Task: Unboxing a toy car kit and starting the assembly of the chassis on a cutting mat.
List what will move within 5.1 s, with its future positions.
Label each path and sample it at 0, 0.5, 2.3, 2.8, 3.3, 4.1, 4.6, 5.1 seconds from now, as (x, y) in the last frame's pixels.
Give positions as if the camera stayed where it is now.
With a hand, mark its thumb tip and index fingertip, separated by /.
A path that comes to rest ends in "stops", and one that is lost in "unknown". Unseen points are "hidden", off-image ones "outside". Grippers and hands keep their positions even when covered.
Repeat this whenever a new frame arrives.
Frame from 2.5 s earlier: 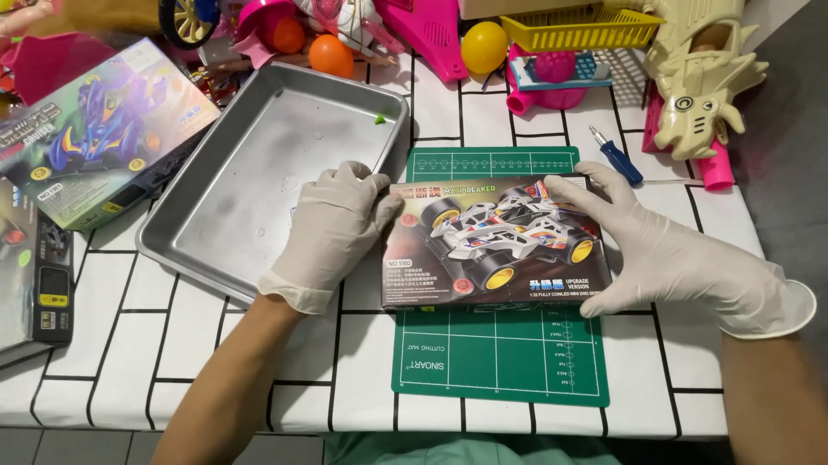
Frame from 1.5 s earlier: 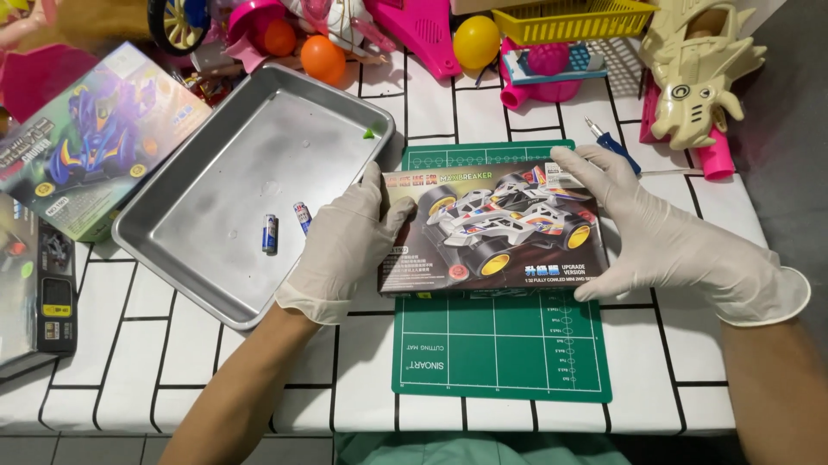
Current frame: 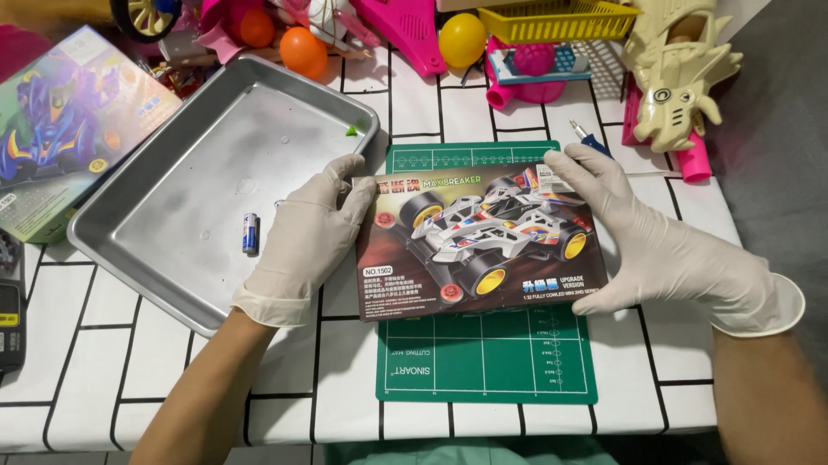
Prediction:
printed toy car box lid: (481, 242) (491, 247) hidden outside (596, 21) stops
grey cardboard box base: hidden hidden (483, 240) (481, 240) (478, 242) (491, 204) (416, 160) (213, 107)
black toy car chassis: hidden hidden (460, 265) (460, 265) (460, 265) (464, 232) (390, 202) (231, 136)
colorful sticker sheet: hidden hidden (431, 216) (431, 216) (431, 216) (432, 185) (354, 137) (172, 83)
yellow toy car body shell: hidden hidden (468, 220) (468, 220) (468, 220) (476, 181) (410, 140) (220, 73)
left hand: (368, 184)/(363, 162) (385, 187)/(385, 191) (416, 214)/(416, 193) (412, 220)/(414, 202) (377, 219)/(355, 196) (385, 183)/(387, 196) (268, 132)/(297, 128) (68, 111)/(103, 162)

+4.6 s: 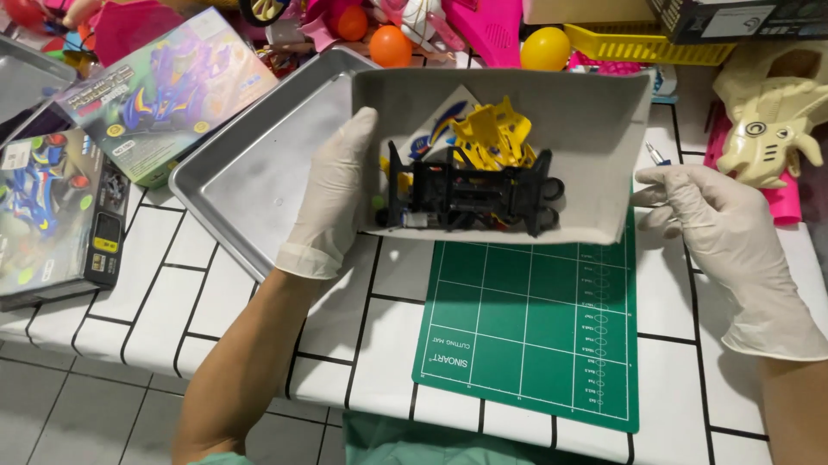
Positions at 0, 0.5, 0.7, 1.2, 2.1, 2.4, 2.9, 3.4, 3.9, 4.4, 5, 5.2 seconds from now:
grey cardboard box base: (498, 155) (320, 84) (283, 87) (297, 87) (293, 70) (320, 83) (504, 153) (570, 100) outside outside (825, 1) (825, 1)
black toy car chassis: (466, 191) (331, 112) (301, 117) (380, 149) (391, 148) stops
colorful sticker sheet: (440, 127) (286, 60) (256, 67) (292, 80) (335, 125) stops
yellow toy car body shell: (493, 136) (331, 55) (305, 61) (363, 75) (374, 94) stops
left hand: (370, 109)/(391, 111) (206, 71)/(222, 119) (186, 69)/(188, 118) (223, 76)/(211, 76) (274, 104)/(242, 83) (254, 95)/(235, 86) (390, 129)/(404, 125) (409, 155)/(456, 147) (506, 254)/(508, 248) (504, 255)/(504, 250) (505, 254)/(502, 244) (465, 190)/(466, 197)
right hand: (670, 171)/(645, 174) (644, 187)/(632, 195) (641, 188)/(630, 194) (641, 191)/(633, 191) (644, 195)/(636, 189) (646, 197)/(650, 164) (629, 207)/(624, 187) (683, 190)/(710, 174) outside outside (820, 100)/(825, 45) (743, 153)/(721, 142)

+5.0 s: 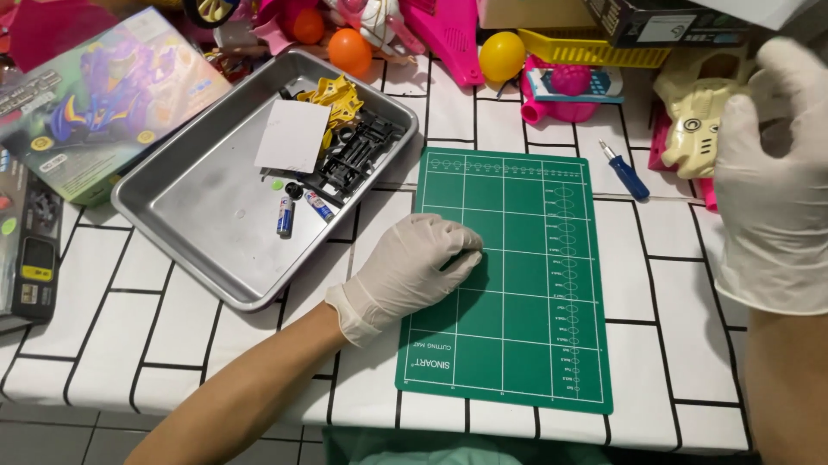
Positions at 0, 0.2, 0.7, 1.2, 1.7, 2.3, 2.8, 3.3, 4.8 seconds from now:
black toy car chassis: (354, 155) (354, 155) (354, 155) (358, 150) (383, 100) (503, 191) (506, 235) (490, 243) (485, 251)
left hand: (480, 256)/(476, 246) (438, 195)/(440, 203) (312, 182)/(337, 173) (303, 161)/(325, 162) (350, 142)/(356, 137) (463, 234)/(474, 237) (492, 275)/(492, 260) (453, 261)/(457, 230) (311, 172)/(288, 155)
right hand: (751, 102)/(753, 52) (689, 150)/(669, 140) (554, 224)/(547, 212) (533, 257)/(521, 239) (539, 254)/(527, 235) (535, 246)/(547, 202) (529, 253)/(529, 242) (522, 253)/(514, 251) (514, 265)/(509, 256)

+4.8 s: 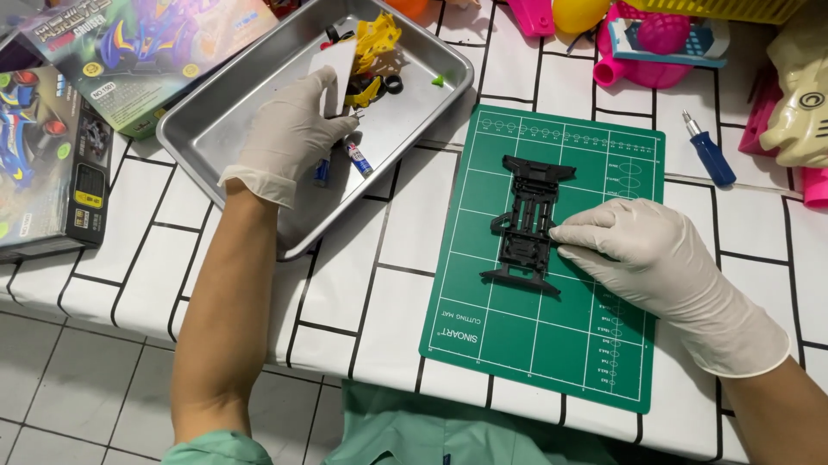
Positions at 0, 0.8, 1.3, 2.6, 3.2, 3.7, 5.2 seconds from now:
colorful sticker sheet: (333, 74) (252, 72) (264, 85) stops
small metal piece with pink tip: hidden (312, 120) hidden (532, 218) (552, 235) (548, 235) (531, 246)
left hand: (351, 123)/(329, 103) (215, 87)/(202, 47) (308, 121)/(316, 108) (503, 204)/(523, 212) (543, 244)/(551, 233) (524, 280)/(540, 211) (517, 279)/(526, 237)
right hand: (560, 245)/(556, 234) (562, 245)/(558, 236) (563, 243)/(558, 235) (566, 235)/(567, 215) (562, 241)/(565, 233) (556, 236)/(560, 225) (549, 233)/(536, 243)

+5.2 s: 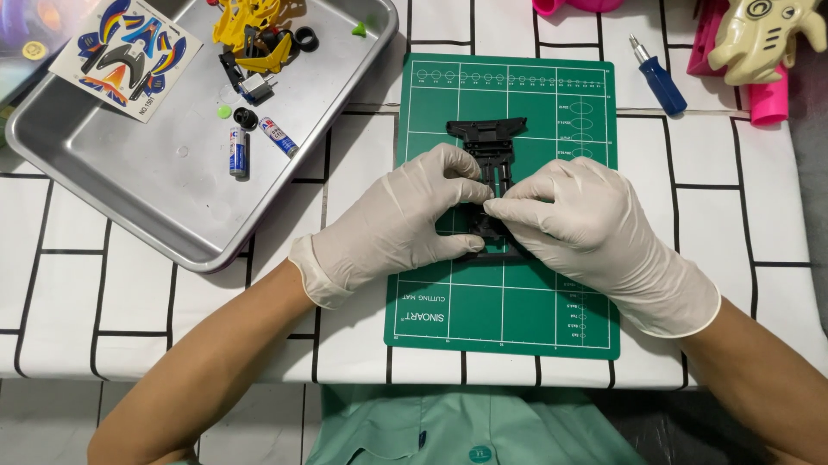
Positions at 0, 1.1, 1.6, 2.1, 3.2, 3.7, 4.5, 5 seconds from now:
left hand: (479, 247)/(483, 199) (478, 248)/(489, 194) (478, 248)/(489, 197) (477, 249)/(494, 179) stops
right hand: (506, 193)/(494, 207) (499, 206)/(491, 205) (500, 210)/(491, 204) (506, 215)/(494, 195) (512, 192)/(497, 186) (505, 199)/(492, 185) (529, 214)/(487, 214) (536, 214)/(490, 219)

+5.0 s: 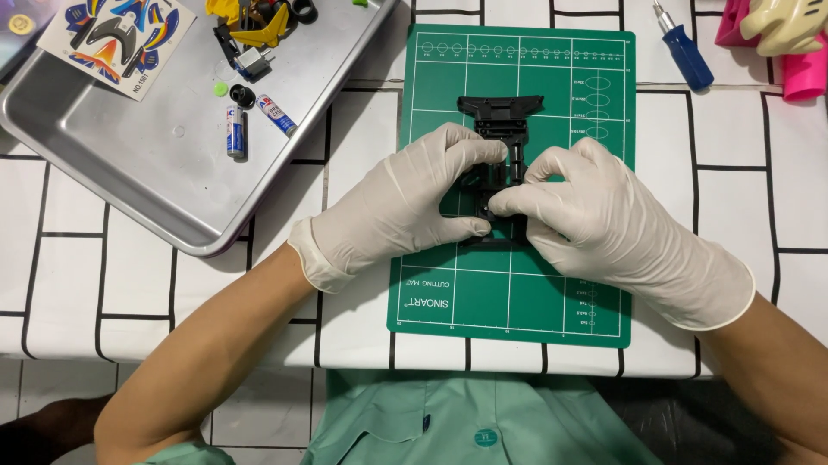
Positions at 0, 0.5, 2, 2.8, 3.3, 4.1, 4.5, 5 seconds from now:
right hand: (547, 196)/(498, 201) (547, 198)/(500, 194) (548, 200)/(503, 195) (561, 179)/(516, 192) (538, 183)/(504, 206) (545, 190)/(503, 208) (553, 205)/(500, 199) (597, 178)/(540, 160)

